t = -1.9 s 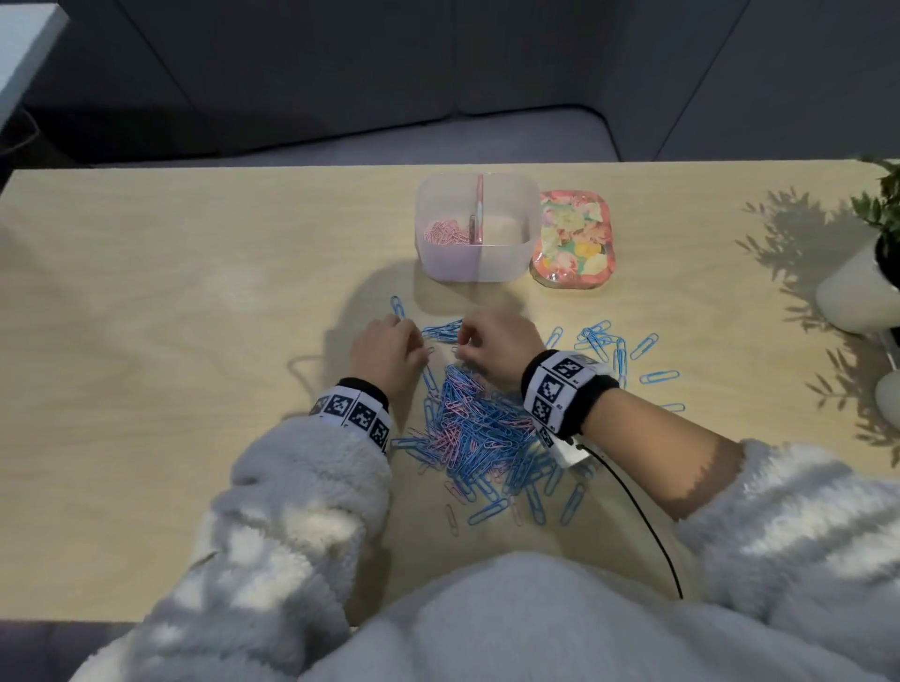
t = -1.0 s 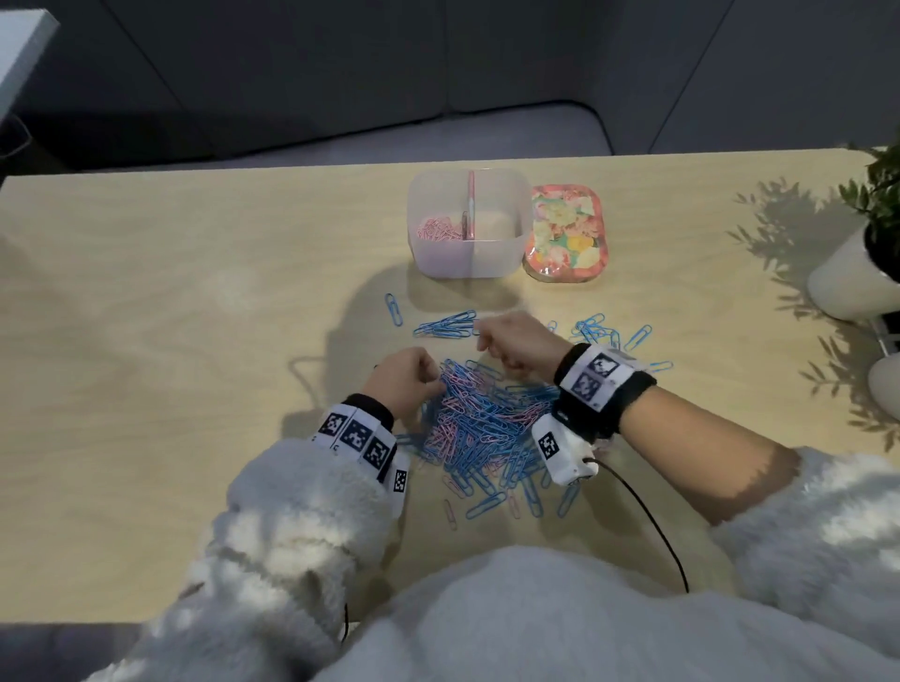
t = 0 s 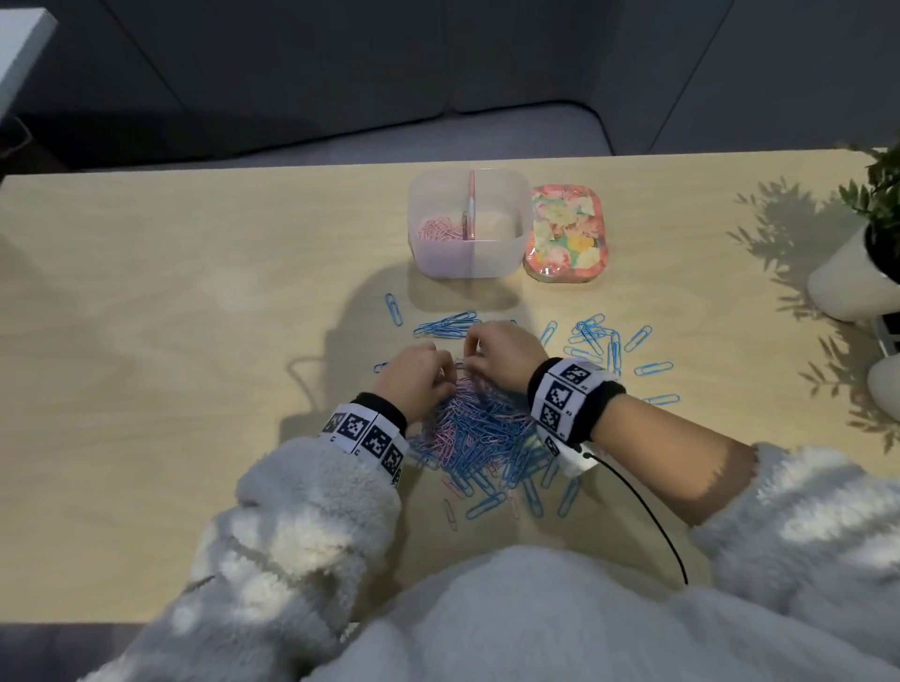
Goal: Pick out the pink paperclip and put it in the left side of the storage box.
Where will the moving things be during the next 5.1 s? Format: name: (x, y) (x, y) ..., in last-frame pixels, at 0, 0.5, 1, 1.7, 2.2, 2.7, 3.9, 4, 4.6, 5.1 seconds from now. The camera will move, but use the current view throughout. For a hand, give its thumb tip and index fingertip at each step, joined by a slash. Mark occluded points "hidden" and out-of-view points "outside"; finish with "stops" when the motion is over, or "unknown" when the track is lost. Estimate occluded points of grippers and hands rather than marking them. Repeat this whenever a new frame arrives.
left hand: (454, 380)/(451, 376) (421, 347)/(429, 354) (449, 360)/(445, 357) (441, 359)/(441, 355) (437, 356)/(441, 354) (432, 199)/(439, 202) (424, 358)/(432, 357) (434, 367)/(434, 370) (385, 364)/(396, 358) (381, 389)/(391, 405)
right hand: (466, 362)/(470, 359) (513, 327)/(498, 323) (467, 379)/(471, 372) (469, 282)/(485, 294) (457, 208)/(447, 208) (507, 332)/(498, 332) (506, 341)/(509, 357) (488, 365)/(503, 372) (495, 361)/(491, 354) (435, 409)/(435, 387)

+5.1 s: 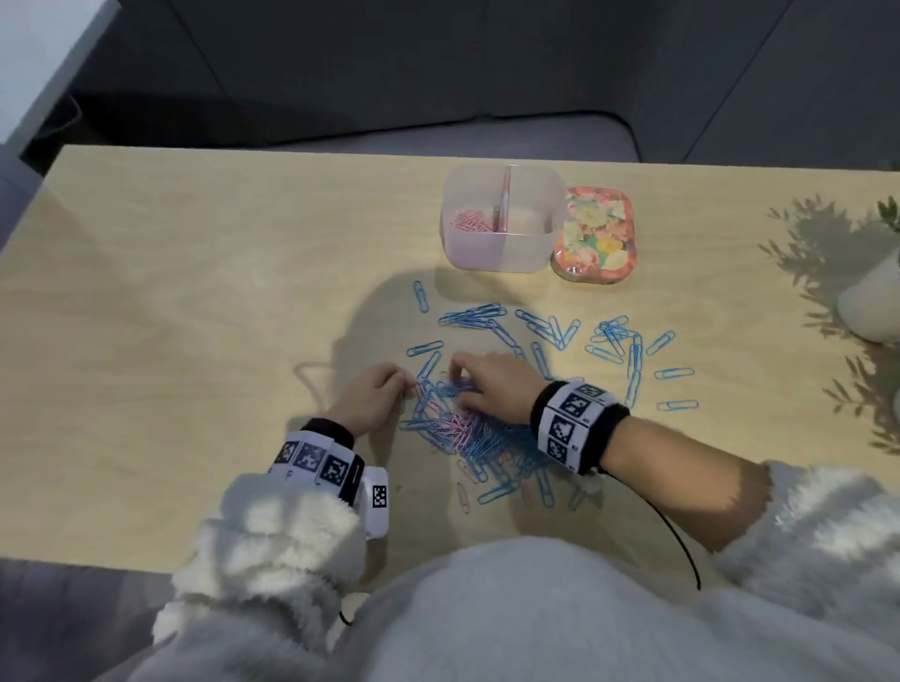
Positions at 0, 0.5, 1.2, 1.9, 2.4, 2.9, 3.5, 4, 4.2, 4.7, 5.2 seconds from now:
small bunch of pink paperclips: hidden hidden hidden hidden (601, 337) (613, 336) (522, 349) (512, 212) (474, 197) hidden hidden
left hand: (403, 371)/(413, 387) (420, 401)/(419, 399) (377, 351)/(394, 356) (482, 340)/(477, 338) (477, 335)/(464, 341) (499, 345)/(501, 344) (503, 347)/(500, 343) (474, 353)/(469, 356) (466, 322)/(459, 325) (481, 199)/(479, 193) (492, 289)/(502, 289)
right hand: (455, 394)/(456, 374) (450, 442)/(458, 409) (530, 329)/(527, 332) (513, 360)/(515, 357) (568, 346)/(580, 350) (608, 314)/(607, 327) (514, 350)/(521, 347) (509, 212)/(519, 216) (482, 194)/(473, 204) (556, 216)/(538, 214) (561, 345)/(548, 345)

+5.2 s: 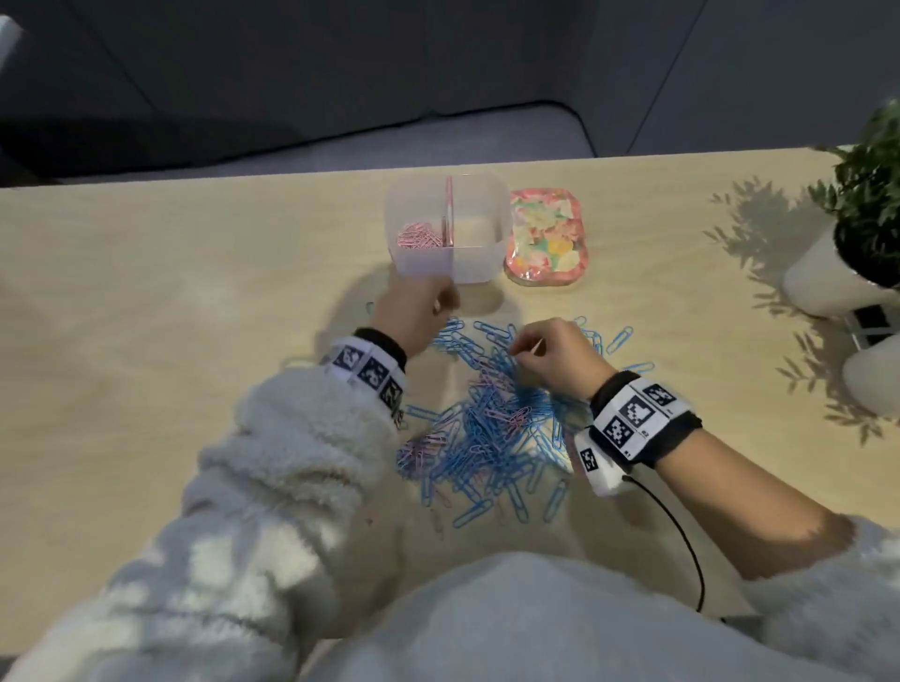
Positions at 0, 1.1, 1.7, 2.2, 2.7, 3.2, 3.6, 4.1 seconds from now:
left hand: (445, 306)/(455, 304) (468, 356)/(471, 353) (481, 391)/(476, 388) (491, 376)/(493, 376) (489, 383)/(486, 380) (472, 378)/(480, 365) (497, 383)/(479, 403) (474, 389)/(469, 395)
right hand: (522, 355)/(509, 355) (523, 373)/(534, 376) (545, 357)/(530, 352) (524, 362)/(524, 365) (524, 382)/(528, 386) (556, 375)/(540, 366) (526, 417)/(519, 398) (548, 372)/(549, 387)

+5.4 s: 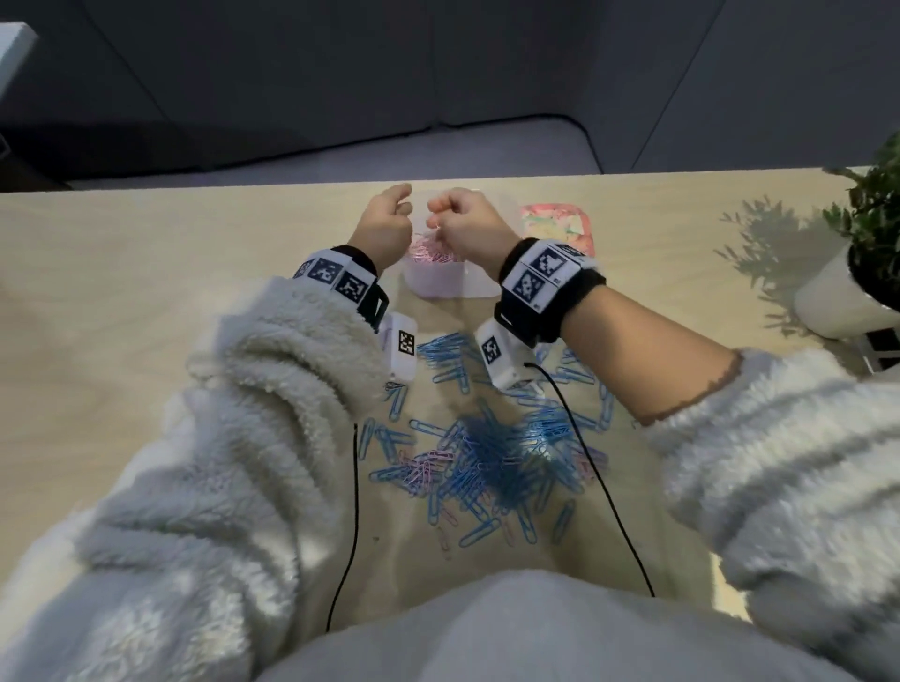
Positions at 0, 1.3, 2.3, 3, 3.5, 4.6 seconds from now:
small bunch of pink paperclips: hidden hidden (420, 423) (452, 401) (428, 466) (420, 459)
left hand: (400, 227)/(406, 198) (414, 457)/(412, 455) (342, 406)/(359, 400) (354, 409)/(372, 404) (405, 453)/(400, 454) (410, 476)/(390, 479)
right hand: (444, 219)/(427, 214) (456, 417)/(441, 410) (418, 426)/(422, 426) (446, 416)/(439, 412) (426, 467)/(424, 459) (423, 459)/(412, 456)

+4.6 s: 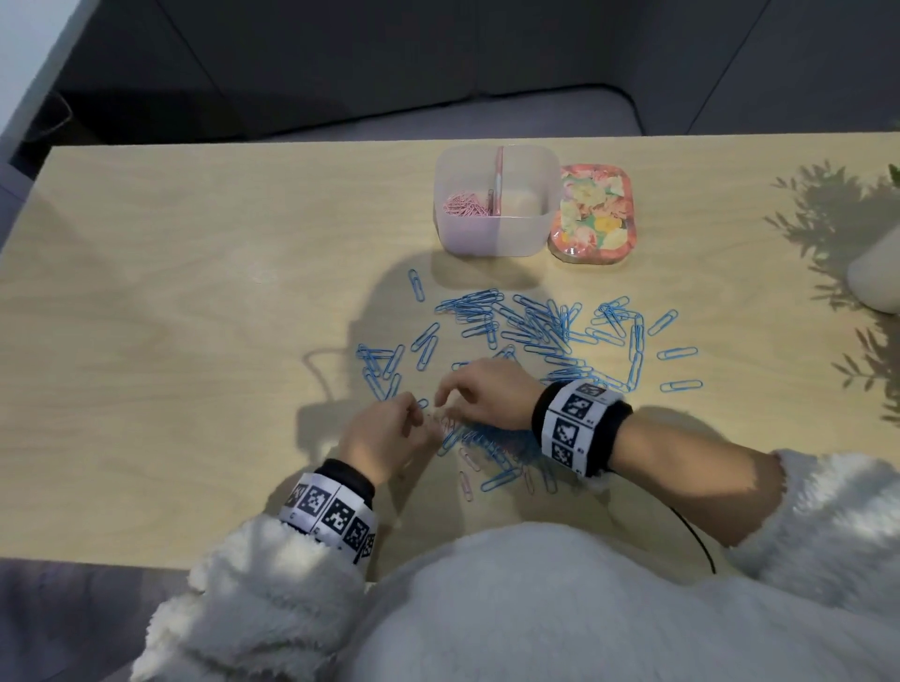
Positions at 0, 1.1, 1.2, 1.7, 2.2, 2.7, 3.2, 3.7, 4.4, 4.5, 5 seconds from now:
small bunch of pink paperclips: (447, 406) (469, 191) hidden hidden hidden hidden hidden hidden hidden hidden hidden
left hand: (436, 422)/(418, 423) (443, 368)/(442, 367) (451, 306)/(448, 304) (475, 195)/(473, 189) (490, 373)/(488, 367) (481, 393)/(469, 392) (507, 362)/(503, 351) (490, 348)/(492, 343) (492, 382)/(485, 377) (483, 379)/(477, 374) (448, 384)/(453, 397)
right hand: (450, 405)/(439, 403) (481, 193)/(464, 200) (489, 186)/(478, 185) (578, 312)/(557, 322) (558, 380)/(553, 368) (501, 355)/(498, 351) (510, 385)/(517, 380) (580, 335)/(570, 339) (542, 380)/(529, 378) (499, 395)/(491, 392) (534, 377)/(525, 377)

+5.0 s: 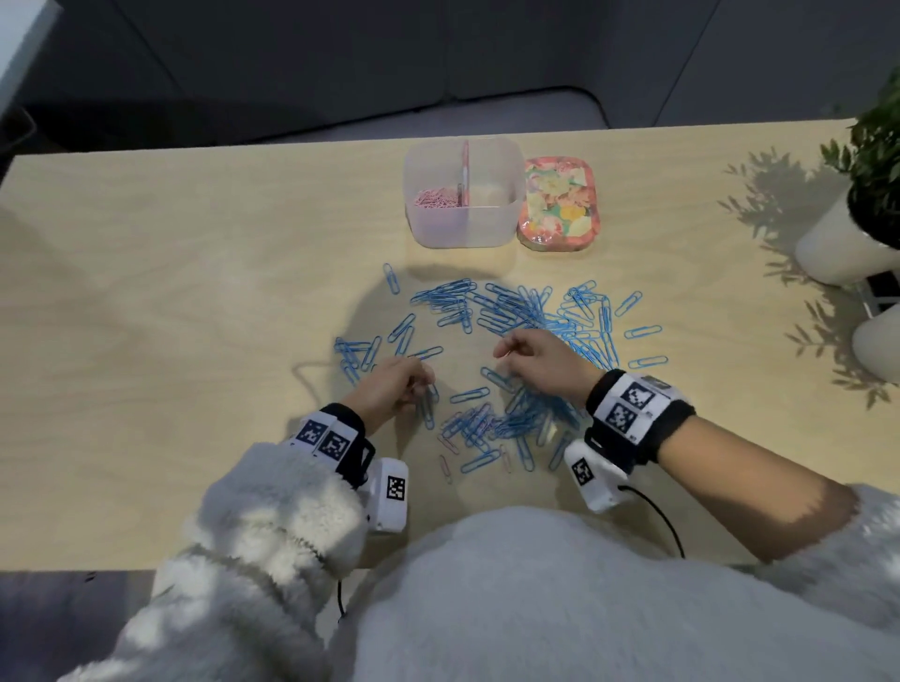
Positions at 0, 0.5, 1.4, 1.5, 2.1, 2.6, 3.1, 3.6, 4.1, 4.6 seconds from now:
left hand: (425, 371)/(429, 382) (413, 381)/(416, 404) (426, 385)/(417, 405) (425, 386)/(419, 407) (454, 419)/(428, 430) (459, 462)/(453, 451) (453, 388)/(442, 397) (493, 417)/(477, 421) (491, 419)/(481, 407) (452, 371)/(450, 376)
right hand: (508, 360)/(499, 360) (482, 417)/(485, 407) (452, 425)/(449, 418) (452, 426)/(451, 424) (513, 418)/(529, 432) (519, 452)/(520, 453) (531, 414)/(531, 408) (510, 415)/(516, 414) (500, 413)/(488, 406) (507, 402)/(513, 399)

